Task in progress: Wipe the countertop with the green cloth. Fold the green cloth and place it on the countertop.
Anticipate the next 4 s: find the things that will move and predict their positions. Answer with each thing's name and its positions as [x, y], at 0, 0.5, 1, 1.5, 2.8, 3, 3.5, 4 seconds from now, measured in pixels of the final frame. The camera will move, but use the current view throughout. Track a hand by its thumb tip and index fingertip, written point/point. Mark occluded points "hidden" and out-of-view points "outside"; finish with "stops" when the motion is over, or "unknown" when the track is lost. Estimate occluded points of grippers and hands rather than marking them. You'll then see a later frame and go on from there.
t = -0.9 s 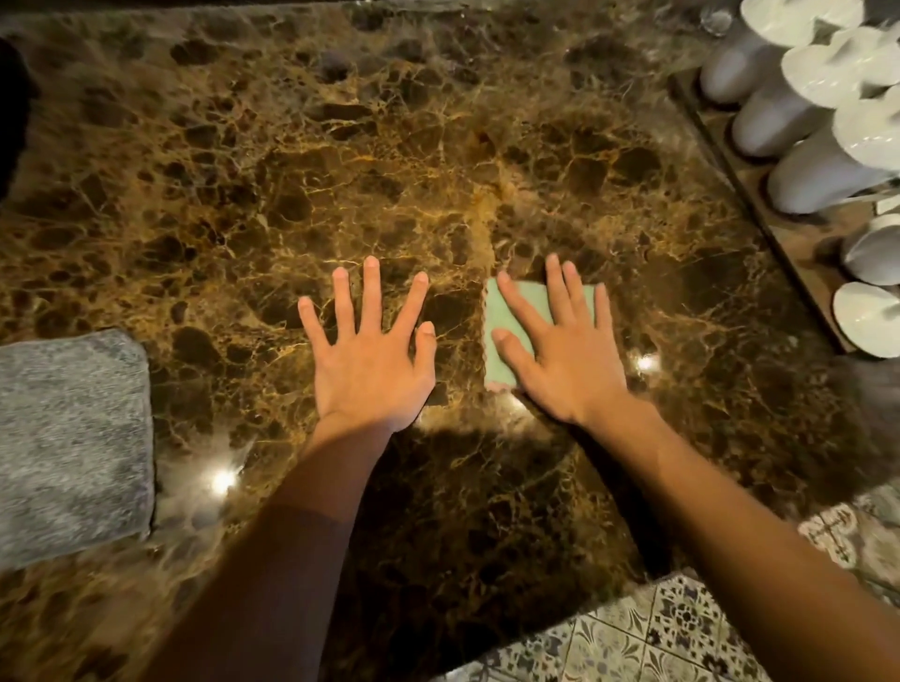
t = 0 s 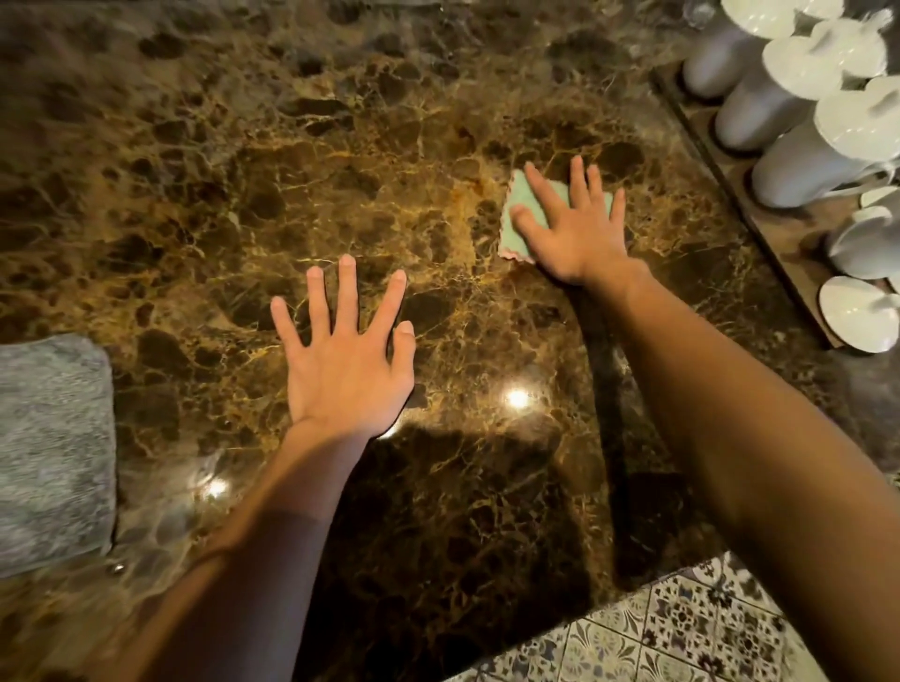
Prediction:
green cloth: [554, 219] [569, 297] [596, 468] [623, 196] [721, 296] [765, 354] [752, 451] [539, 565]
left hand: [403, 321]/[393, 267] [402, 323]/[392, 267] [404, 323]/[394, 270] [405, 323]/[395, 270] [405, 325]/[394, 274] [405, 327]/[393, 278] [399, 413]/[384, 358] [278, 639]/[290, 597]
right hand: [520, 207]/[533, 170] [534, 295]/[544, 248] [551, 469]/[568, 399] [590, 191]/[612, 160] [694, 295]/[706, 253] [740, 353]/[760, 310] [734, 441]/[774, 410] [499, 554]/[563, 516]

